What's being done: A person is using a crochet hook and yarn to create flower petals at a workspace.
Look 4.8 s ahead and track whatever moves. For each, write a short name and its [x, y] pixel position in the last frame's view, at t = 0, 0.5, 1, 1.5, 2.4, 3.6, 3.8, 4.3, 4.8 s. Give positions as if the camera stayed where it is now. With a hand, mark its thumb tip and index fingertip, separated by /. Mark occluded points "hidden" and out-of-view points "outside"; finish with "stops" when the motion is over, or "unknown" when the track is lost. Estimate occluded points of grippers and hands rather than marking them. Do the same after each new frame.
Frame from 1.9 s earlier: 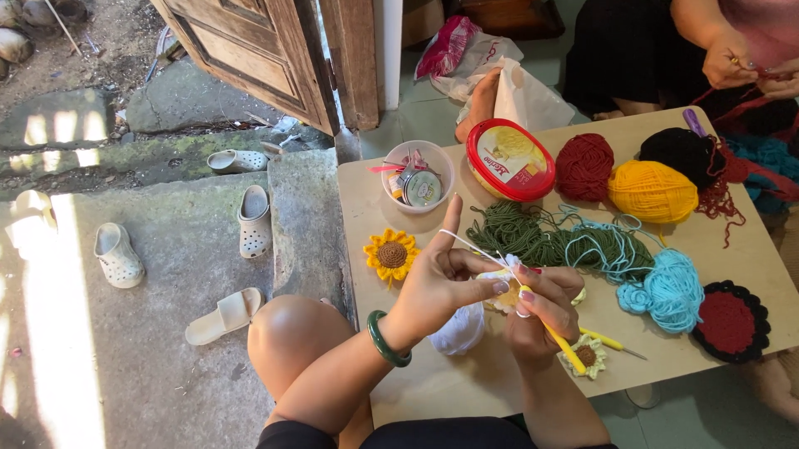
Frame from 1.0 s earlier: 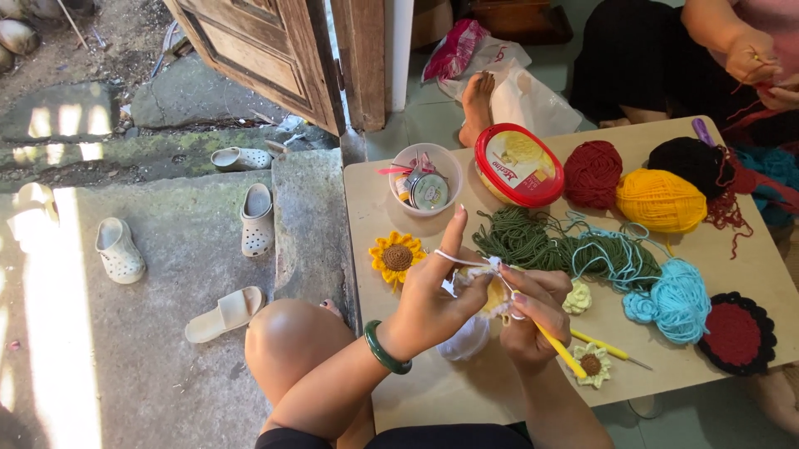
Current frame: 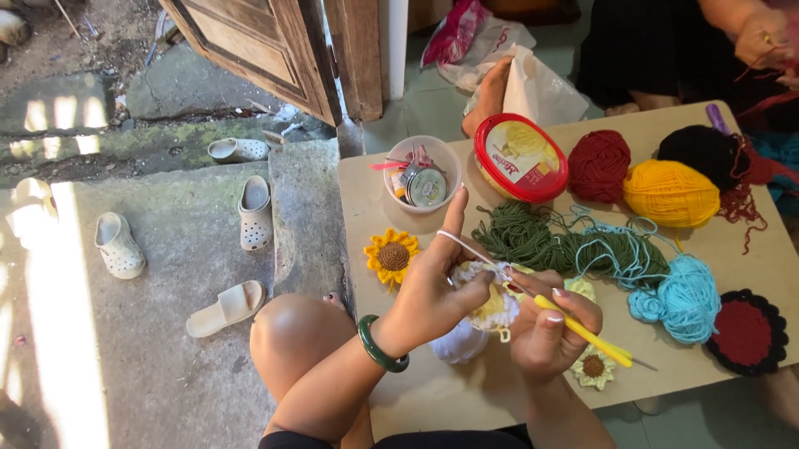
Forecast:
yellow-handled crochet hook: [577, 328] [586, 311] [577, 346] [564, 354] [563, 352] [563, 313] [562, 315] [551, 301] [552, 308]
white and yellow crochet flower in progress: [489, 298] [488, 316] [477, 325] [478, 313] [494, 333] [459, 303] [464, 306] [467, 309] [457, 317]
left hand: [482, 279]/[459, 189] [490, 296]/[473, 199] [478, 301]/[482, 217] [471, 291]/[477, 227] [483, 316]/[465, 212] [474, 295]/[469, 208] [489, 306]/[478, 212] [475, 291]/[469, 203] [467, 303]/[471, 204]
right hand: [551, 314]/[559, 300] [577, 315]/[563, 300] [547, 331]/[546, 330] [532, 333]/[527, 322] [536, 338]/[536, 336] [545, 310]/[534, 300] [542, 314]/[531, 303] [536, 298]/[529, 292] [527, 305]/[524, 302]

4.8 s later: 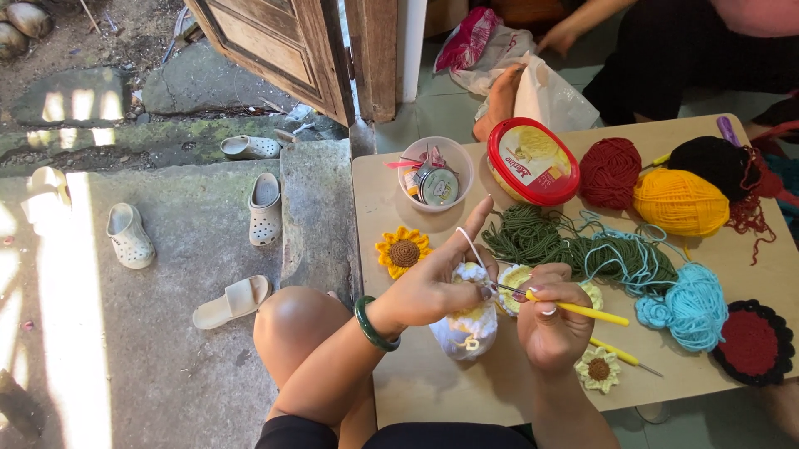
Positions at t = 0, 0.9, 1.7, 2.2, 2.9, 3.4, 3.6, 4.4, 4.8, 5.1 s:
yellow-handled crochet hook: [564, 304] [572, 304] [577, 304] [577, 303] [570, 289] [569, 331] [583, 291] [572, 273] [574, 263] [573, 263]
white and yellow crochet flower in progress: [471, 309] [468, 307] [469, 312] [469, 311] [489, 301] [502, 309] [514, 290] [503, 283] stops
left hand: [481, 296]/[488, 199] [476, 295]/[502, 209] [478, 307]/[512, 224] [476, 306]/[513, 227] [496, 293]/[516, 209] [509, 296]/[509, 216] [508, 294]/[511, 221] [509, 312]/[501, 219] [497, 288]/[497, 204] [511, 295]/[499, 210]
right hand: [540, 301]/[536, 297] [544, 299]/[535, 295] [559, 307]/[536, 301] [561, 302]/[536, 297] [548, 290]/[540, 284] [521, 301]/[519, 306] [557, 281]/[552, 291] [551, 264]/[544, 260] [554, 257]/[545, 253] [548, 256]/[541, 253]

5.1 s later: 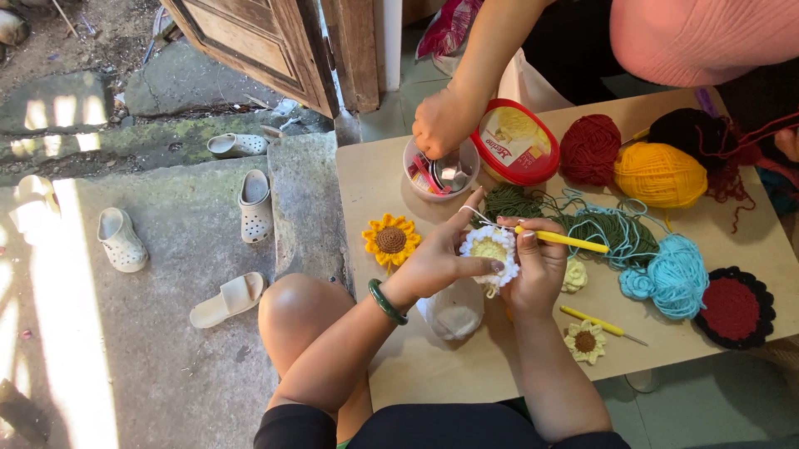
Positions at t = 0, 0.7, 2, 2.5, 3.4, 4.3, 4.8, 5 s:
yellow-handled crochet hook: [556, 238] [572, 246] [579, 241] [569, 234] [563, 236] [542, 336] [573, 310] [567, 299]
white and yellow crochet flower in progress: [488, 256] [499, 255] [504, 255] [503, 260] [511, 280] [502, 290] [491, 301] [482, 296]
left hand: [496, 272]/[482, 190] [490, 273]/[485, 192] [485, 272]/[481, 182] [471, 252]/[471, 234] [463, 253]/[493, 248] [521, 280]/[522, 218] [508, 284]/[499, 202] [500, 279]/[495, 193]
right hand: [531, 232]/[525, 230] [542, 239]/[537, 233] [561, 241]/[551, 233] [555, 241]/[543, 232] [556, 248]/[544, 240] [517, 291]/[531, 308] [549, 292]/[546, 296] [546, 290]/[546, 290]

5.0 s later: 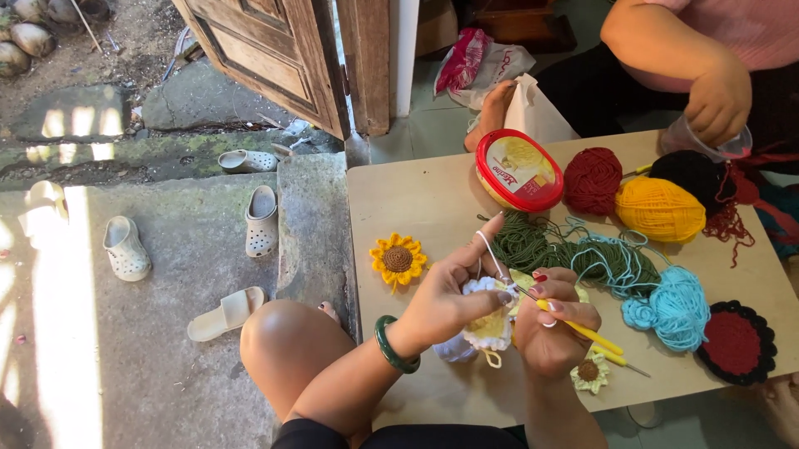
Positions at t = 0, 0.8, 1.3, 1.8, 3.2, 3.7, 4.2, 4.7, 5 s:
yellow-handled crochet hook: [571, 323] [572, 300] [532, 342] [562, 338] [541, 342] [577, 329] [584, 313] [567, 321] [578, 297]
white and yellow crochet flower in progress: [487, 317] [465, 319] [483, 313] [480, 330] [490, 309] [480, 329] [470, 325] [492, 316] [507, 317]
left hand: [505, 300]/[501, 217] [477, 295]/[500, 233] [500, 292]/[507, 231] [503, 306]/[521, 248] [499, 295]/[499, 293] [499, 304]/[523, 272] [489, 301]/[512, 246] [511, 298]/[518, 254] [500, 292]/[514, 236]
right hand: [549, 314]/[550, 314] [554, 301]/[550, 296] [513, 319]/[504, 305] [543, 329]/[536, 326] [518, 322]/[518, 308] [549, 320]/[556, 317] [562, 310]/[565, 304] [530, 309]/[534, 304] [565, 296]/[561, 287]

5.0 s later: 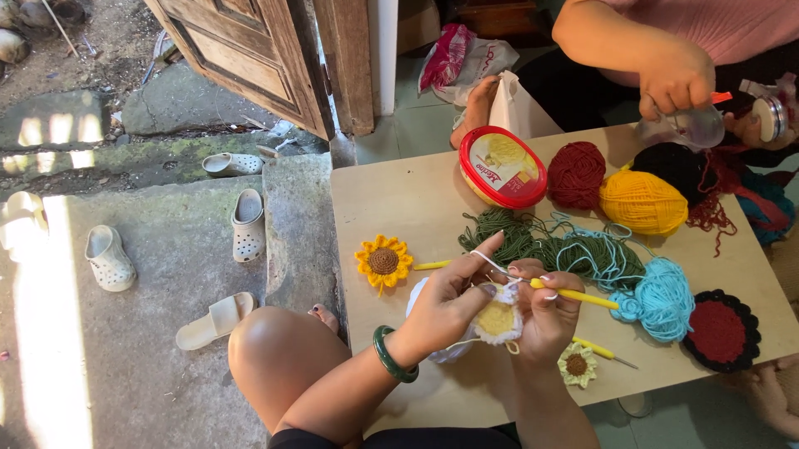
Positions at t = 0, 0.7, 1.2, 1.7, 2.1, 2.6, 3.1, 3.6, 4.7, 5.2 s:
yellow-handled crochet hook: [566, 293] [573, 291] [566, 301] [563, 301] [559, 296] [558, 295] [551, 339] [546, 340] [565, 296] [559, 302]
white and yellow crochet flower in progress: [496, 316] [501, 317] [476, 304] [471, 298] [472, 295] [471, 293] [474, 295] [494, 298] [459, 301] [464, 313]
left hand: [487, 291]/[500, 234] [502, 304]/[491, 223] [478, 288]/[471, 220] [472, 287]/[469, 229] [470, 282]/[467, 225] [470, 282]/[468, 224] [474, 281]/[465, 226] [496, 288]/[450, 214] [465, 285]/[454, 207] [486, 298]/[475, 217]
right hand: [552, 292]/[548, 284] [557, 288]/[552, 283] [549, 295]/[543, 291] [538, 294]/[541, 288] [534, 287]/[535, 280] [535, 286]/[538, 282] [521, 312]/[528, 309] [534, 308]/[523, 316] [545, 294]/[540, 287] [535, 301]/[533, 297]

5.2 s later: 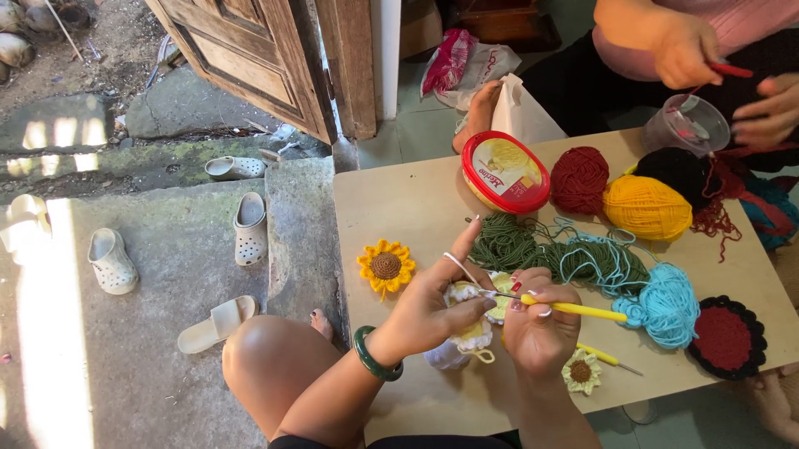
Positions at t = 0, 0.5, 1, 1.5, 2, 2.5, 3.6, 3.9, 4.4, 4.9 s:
yellow-handled crochet hook: [562, 307] [559, 305] [558, 296] [560, 304] [551, 293] [548, 335] [565, 300] [552, 329] [538, 355] [554, 348]
white and yellow crochet flower in progress: [467, 318] [467, 324] [461, 335] [454, 342] [460, 336] [482, 330] [496, 312] [484, 311] [497, 329] [472, 334]
left hand: [488, 303]/[478, 222] [485, 302]/[479, 224] [475, 319]/[476, 224] [469, 325]/[488, 240] [473, 318]/[489, 232] [490, 314]/[485, 227] [462, 285]/[494, 257] [502, 295]/[504, 249] [515, 310]/[521, 260] [493, 310]/[501, 250]
right hand: [538, 306]/[536, 302] [536, 306]/[533, 301] [537, 303]/[527, 301] [534, 310]/[525, 311] [529, 298]/[522, 301] [513, 315]/[514, 316] [535, 300]/[533, 294] [514, 304]/[517, 301] [528, 315]/[526, 334] [530, 339]/[531, 334]

